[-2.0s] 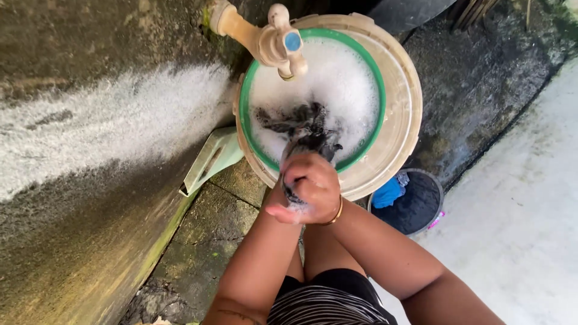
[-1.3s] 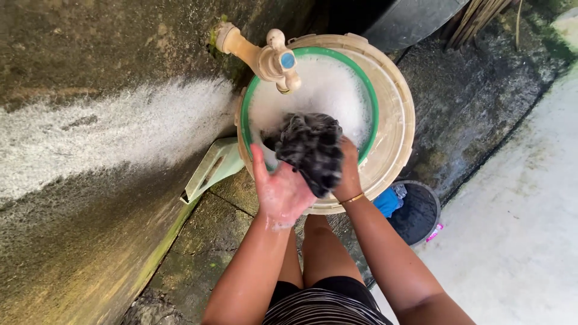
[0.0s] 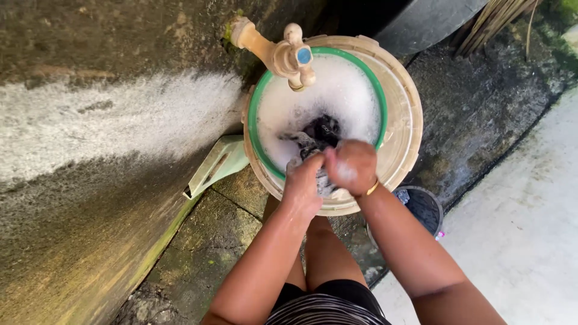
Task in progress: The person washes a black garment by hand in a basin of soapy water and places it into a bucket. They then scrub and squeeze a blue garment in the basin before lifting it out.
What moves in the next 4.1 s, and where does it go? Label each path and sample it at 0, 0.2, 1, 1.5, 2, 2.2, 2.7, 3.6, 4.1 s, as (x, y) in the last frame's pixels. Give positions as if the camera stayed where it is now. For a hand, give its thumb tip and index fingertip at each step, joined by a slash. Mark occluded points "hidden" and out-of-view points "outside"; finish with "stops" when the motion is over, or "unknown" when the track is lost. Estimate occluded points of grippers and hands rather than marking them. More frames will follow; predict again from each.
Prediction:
black garment: (318, 143) (321, 151) (320, 135) (311, 139) (320, 138) (318, 147) (324, 138) (301, 133) (307, 138)
left hand: (318, 152)/(323, 152) (293, 131)/(307, 132) (312, 130)/(319, 132) (276, 127)/(307, 115) (314, 120)/(319, 125) (314, 138)/(315, 132) (299, 126)/(321, 131) (269, 123)/(299, 117) (291, 128)/(311, 138)
right hand: (327, 149)/(338, 166) (346, 136)/(351, 129) (317, 141)/(335, 148) (340, 149)/(342, 133) (308, 168)/(322, 174) (354, 127)/(341, 135) (296, 204)/(306, 189) (325, 139)/(331, 125) (293, 173)/(315, 174)

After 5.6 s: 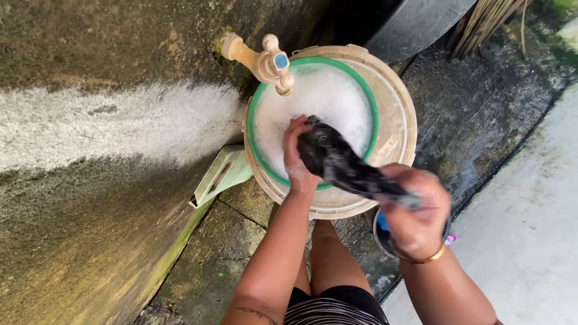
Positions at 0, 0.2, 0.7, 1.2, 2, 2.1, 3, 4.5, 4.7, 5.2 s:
black garment: (341, 164) (349, 146) (331, 161) (327, 159) (311, 165) (314, 166) (325, 184) (348, 111) (353, 103) (288, 43)
left hand: (324, 141)/(311, 128) (326, 143)/(299, 125) (317, 147)/(327, 141) (324, 158)/(320, 139) (328, 136)/(331, 146) (343, 137)/(339, 148) (349, 169)/(340, 171) (344, 161)/(348, 156) (341, 165)/(344, 162) (334, 151)/(337, 146)
right hand: (384, 206)/(389, 193) (409, 165)/(416, 162) (349, 125)/(331, 130) (371, 117)/(354, 124) (292, 193)/(310, 196) (293, 194)/(309, 199) (305, 219)/(307, 216) (350, 133)/(363, 127) (353, 126)/(374, 115) (346, 147)/(357, 135)

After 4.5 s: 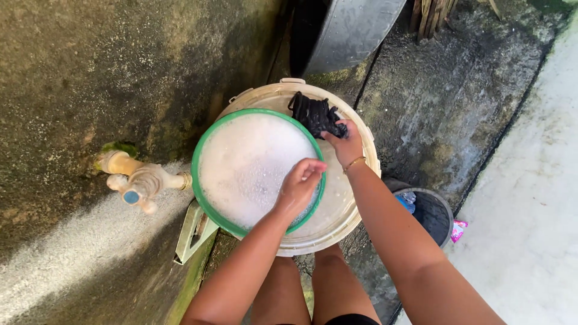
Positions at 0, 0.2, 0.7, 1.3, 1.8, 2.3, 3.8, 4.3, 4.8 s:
black garment: (315, 116) (313, 107) (281, 150) stops
bright blue garment: (405, 204) (405, 204) (405, 204) (405, 204) (289, 102) (280, 126) (246, 198) (202, 200) (160, 197)
left hand: (320, 173)/(323, 166) (317, 178)/(320, 174) (307, 166)/(309, 159) (284, 161)/(280, 152) (264, 128)/(258, 113) (269, 122)/(245, 119) (267, 211)/(268, 191) (106, 205)/(139, 187) (39, 153)/(97, 92)
right hand: (326, 136)/(338, 124) (324, 130)/(341, 113) (324, 153)/(332, 136) (312, 171)/(314, 148) (305, 128)/(314, 103) (291, 129)/(307, 91) (221, 225)/(210, 196) (267, 128)/(266, 15) (234, 185)/(231, 141)

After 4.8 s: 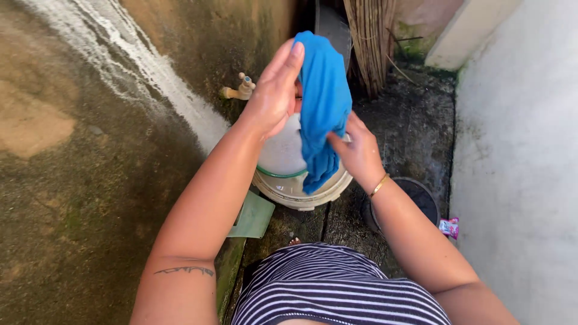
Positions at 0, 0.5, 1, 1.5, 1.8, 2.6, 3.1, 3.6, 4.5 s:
bright blue garment: (322, 104) (323, 136) (319, 120) (320, 146) (311, 176) (326, 185) (319, 197) (309, 202) (294, 186)
left hand: (298, 48)/(316, 42) (321, 124)/(283, 101) (282, 96)/(289, 91) (284, 145)/(285, 137) (298, 175)/(284, 163) (285, 176)/(284, 163) (303, 187)/(301, 183) (305, 163)/(316, 162) (273, 155)/(289, 148)
right hand: (326, 140)/(339, 111) (338, 84)/(344, 76) (370, 113)/(351, 95) (340, 132)/(346, 116) (316, 175)/(325, 168) (353, 180)/(350, 169) (331, 182)/(328, 173) (322, 178)/(338, 150) (312, 178)/(309, 167)

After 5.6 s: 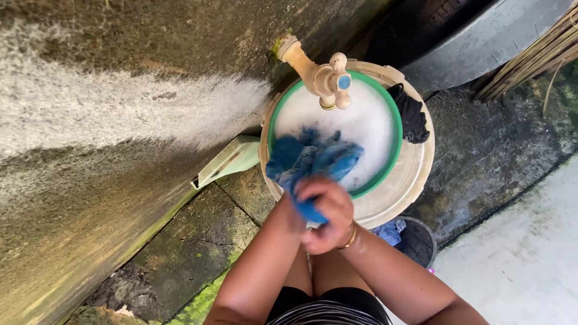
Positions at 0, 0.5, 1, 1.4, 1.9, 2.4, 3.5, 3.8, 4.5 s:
bright blue garment: (310, 167) (308, 171) (316, 158) (320, 156) (309, 164) (318, 163) (325, 157) (321, 161) (317, 155)
left hand: (306, 145)/(314, 147) (302, 136)/(323, 143) (301, 142)/(317, 144) (338, 135)/(345, 142) (323, 147)/(324, 151) (334, 167)/(333, 149) (304, 145)/(340, 134) (316, 152)/(335, 142) (305, 147)/(321, 152)
right hand: (303, 214)/(318, 202) (334, 149)/(334, 134) (299, 199)/(319, 190) (347, 159)/(358, 144) (311, 201)/(324, 196) (352, 160)/(356, 131) (338, 187)/(341, 169) (299, 227)/(293, 216) (306, 198)/(322, 192)

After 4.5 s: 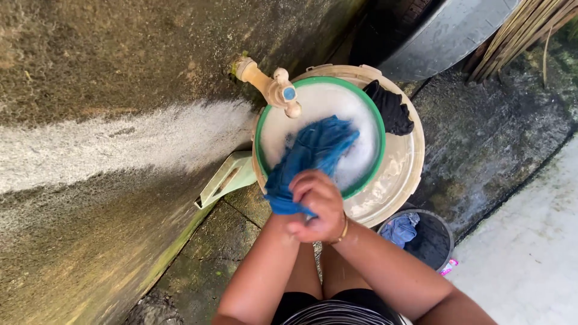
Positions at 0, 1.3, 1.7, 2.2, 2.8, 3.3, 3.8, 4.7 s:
bright blue garment: (307, 161) (302, 170) (296, 167) (303, 166) (303, 158) (311, 168) (308, 171) (304, 167)
left hand: (300, 154)/(317, 157) (288, 150)/(299, 145) (281, 145)/(291, 138) (295, 141)/(312, 134) (296, 144)/(310, 135) (296, 147)/(320, 145) (272, 150)/(298, 139) (279, 145)/(303, 142)
right hand: (293, 205)/(309, 197) (328, 165)/(324, 152) (319, 176)/(322, 161) (312, 172)/(322, 168) (296, 203)/(309, 191) (339, 150)/(347, 121) (305, 202)/(314, 194) (322, 191)/(324, 180)

